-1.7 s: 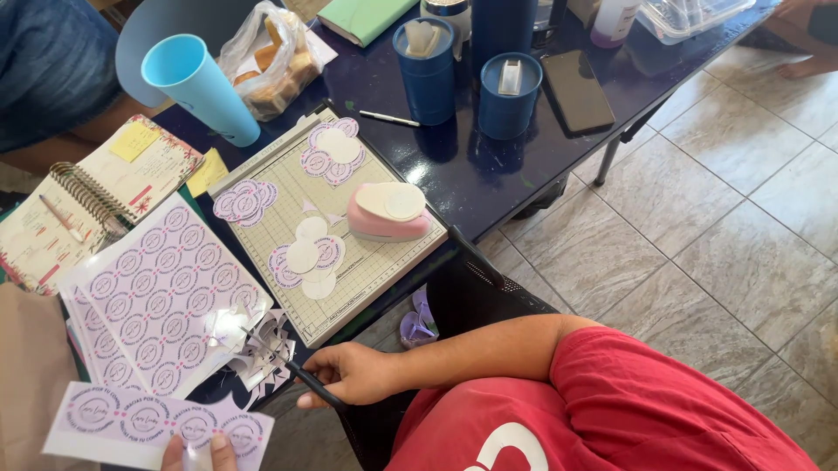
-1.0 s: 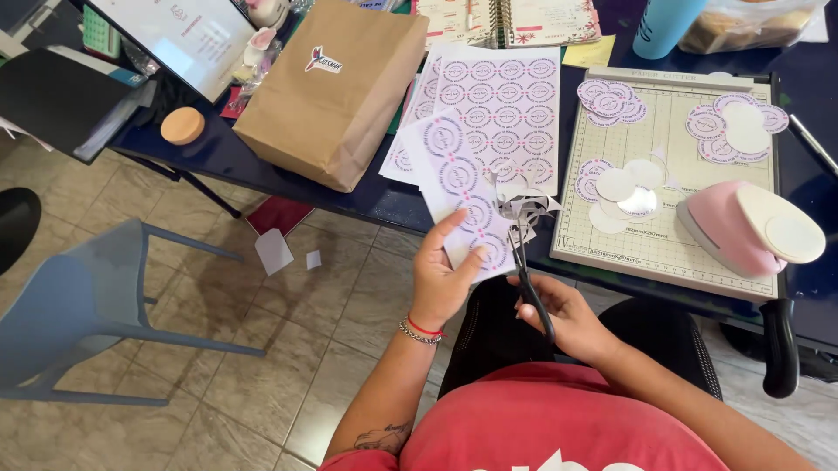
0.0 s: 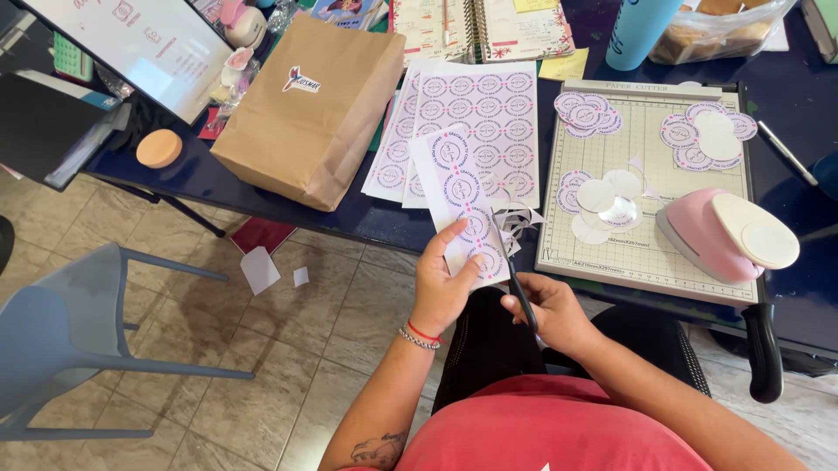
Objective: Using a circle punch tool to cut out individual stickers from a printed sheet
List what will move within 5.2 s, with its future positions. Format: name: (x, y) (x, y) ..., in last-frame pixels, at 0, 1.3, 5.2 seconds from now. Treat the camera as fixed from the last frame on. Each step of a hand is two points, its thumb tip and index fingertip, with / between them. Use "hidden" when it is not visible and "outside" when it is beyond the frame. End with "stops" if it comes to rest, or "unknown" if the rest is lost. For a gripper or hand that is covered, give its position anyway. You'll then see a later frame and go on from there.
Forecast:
strip of round purple stickers: (461, 209) (450, 189) hidden
black-handled scissors: (515, 280) outside (837, 283)
pink and white circle punch: (724, 235) (724, 235) outside
left hand: (483, 264)/(466, 224) (468, 251)/(462, 225) unknown
right hand: (503, 302)/(505, 286) (814, 309)/outside outside

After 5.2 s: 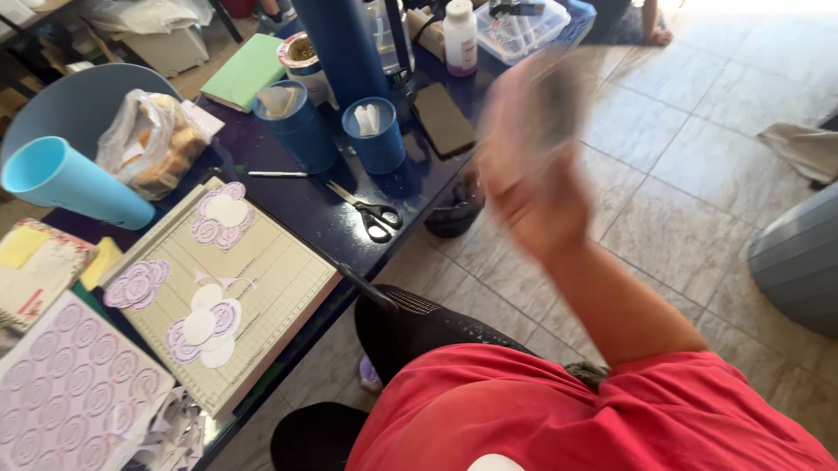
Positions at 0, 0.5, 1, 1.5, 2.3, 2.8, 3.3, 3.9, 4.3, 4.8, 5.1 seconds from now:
strip of round purple stickers: hidden outside outside (239, 450) (280, 429) (288, 434) (295, 430) stops
pink and white circle punch: (537, 118) (773, 141) (377, 319) (387, 411) (384, 430) (388, 428) stops
right hand: (581, 135)/(537, 113) (785, 135)/(761, 133) (391, 375)/(346, 325) (399, 446)/(349, 403) (392, 465)/(352, 433) (393, 467)/(352, 434) (394, 470)/(354, 439) stops

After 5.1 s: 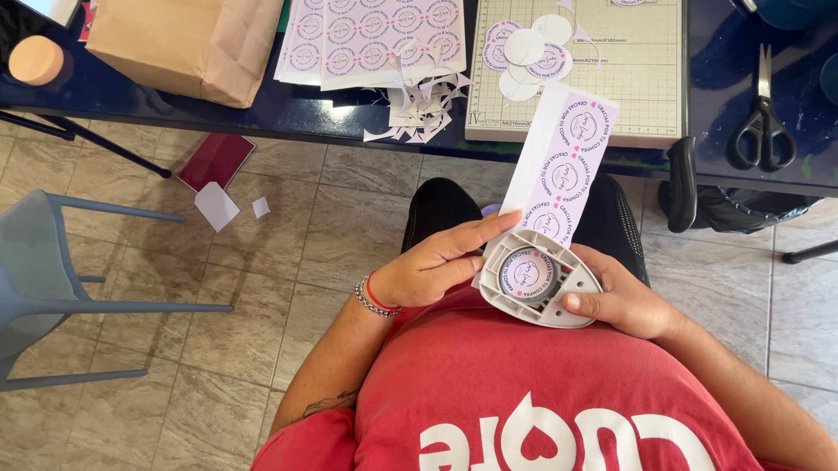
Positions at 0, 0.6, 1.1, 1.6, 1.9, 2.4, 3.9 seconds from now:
strip of round purple stickers: (553, 199) (552, 200) (552, 199) (551, 198) (551, 198) (557, 181) outside
pink and white circle punch: (538, 279) (537, 278) (538, 278) (537, 278) (536, 278) (537, 262) outside
left hand: (482, 263)/(516, 221) (483, 262)/(518, 221) (484, 263)/(518, 220) (482, 264)/(517, 221) (482, 263)/(516, 222) (484, 245)/(510, 186) (639, 78)/(600, 40)
right hand: (554, 307)/(529, 256) (554, 306)/(530, 257) (552, 304)/(527, 260) (551, 303)/(529, 261) (549, 303)/(527, 258) (556, 289)/(542, 235) outside

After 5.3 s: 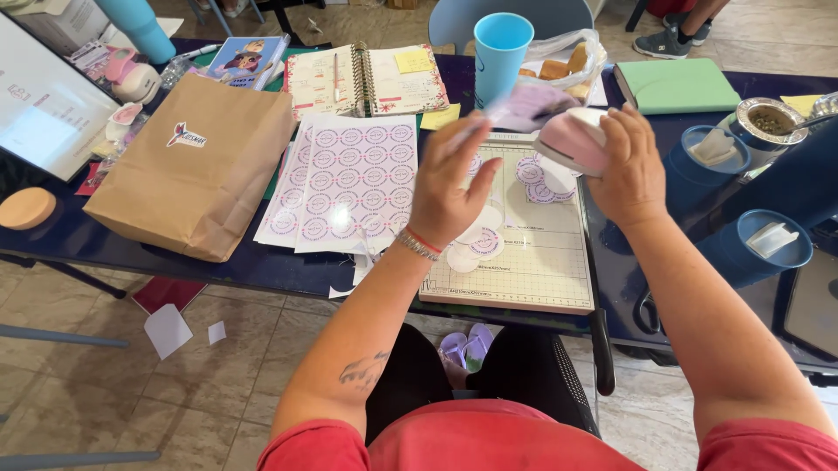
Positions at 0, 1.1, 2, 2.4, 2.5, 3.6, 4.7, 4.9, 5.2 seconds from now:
strip of round purple stickers: (513, 111) (405, 274) (471, 364) (505, 391) (507, 396) (508, 391) stops
pink and white circle punch: (576, 141) (575, 209) (522, 413) (520, 419) (520, 418) stops
left hand: (496, 159)/(487, 124) (403, 285)/(397, 257) (431, 387)/(445, 357) (456, 415)/(474, 385) (456, 419)/(482, 388) (458, 431)/(479, 377) stops
right hand: (597, 152)/(604, 119) (593, 231)/(577, 198) (545, 433)/(536, 382) (547, 438)/(537, 387) (545, 436)/(535, 385) (540, 434)/(530, 382) stops

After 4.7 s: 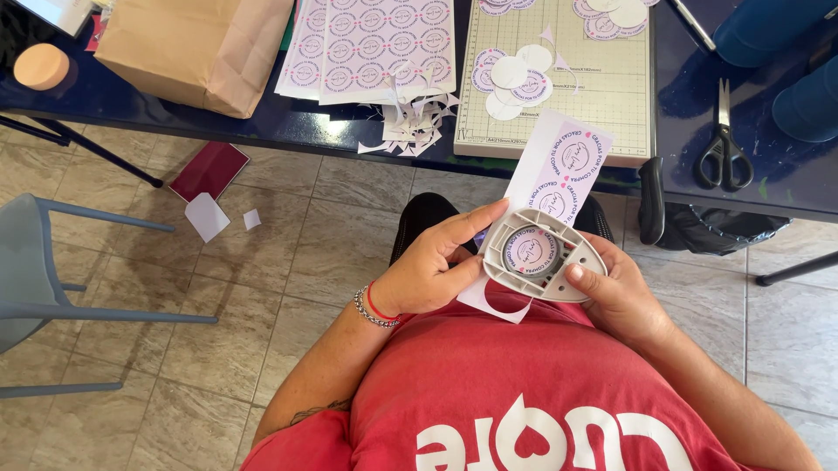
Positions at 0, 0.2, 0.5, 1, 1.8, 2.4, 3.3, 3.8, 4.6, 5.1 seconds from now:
strip of round purple stickers: (538, 218) (538, 219) (538, 217) (538, 216) (552, 141) outside (474, 57) (469, 60) (386, 125) (455, 209)
pink and white circle punch: (542, 256) (542, 257) (543, 255) (542, 254) (543, 187) (597, 44) (543, 17) (545, 19) (577, 68) (556, 224)
left hand: (482, 260)/(506, 206) (482, 260)/(506, 206) (483, 260)/(506, 204) (483, 257)/(506, 202) (550, 246)/(548, 174) (605, 95)/(597, 56) (474, 75)/(458, 34) (465, 73)/(457, 57) (356, 110)/(342, 93) (458, 162)/(453, 148)
right hand: (560, 266)/(555, 229) (562, 266)/(557, 229) (563, 265)/(557, 229) (561, 263)/(557, 228) (561, 198)/(561, 172) (617, 49)/(614, 67) (552, 50)/outside (560, 72)/outside (601, 74)/(612, 47) (585, 223)/(573, 186)

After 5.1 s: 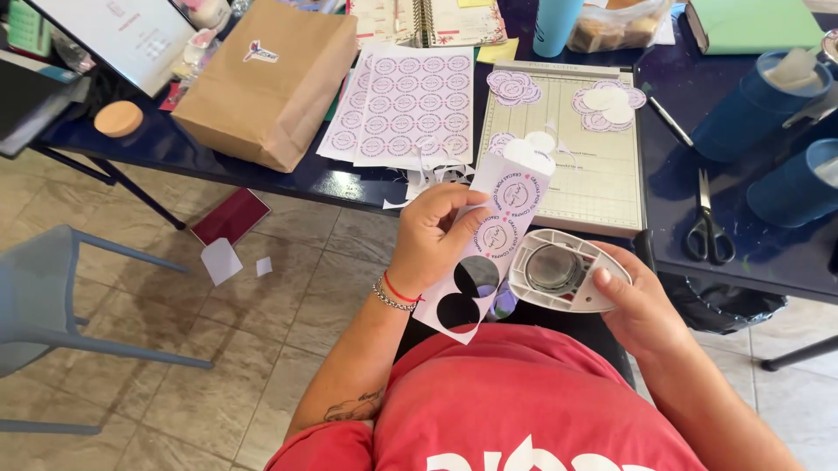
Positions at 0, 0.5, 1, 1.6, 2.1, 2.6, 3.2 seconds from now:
strip of round purple stickers: (482, 246) (530, 277) (541, 271) (546, 275) (546, 276) (544, 280) (542, 283)
left hand: (486, 208)/(484, 196) (524, 233)/(538, 229) (519, 227)/(541, 225) (524, 243)/(542, 228) (513, 252)/(541, 230) (505, 287)/(539, 234) (503, 289)/(538, 233)
right hand: (593, 269)/(581, 240) (587, 281)/(573, 252) (586, 271)/(573, 245) (591, 277)/(580, 249) (595, 279)/(581, 248) (593, 281)/(580, 250) (588, 286)/(579, 256)

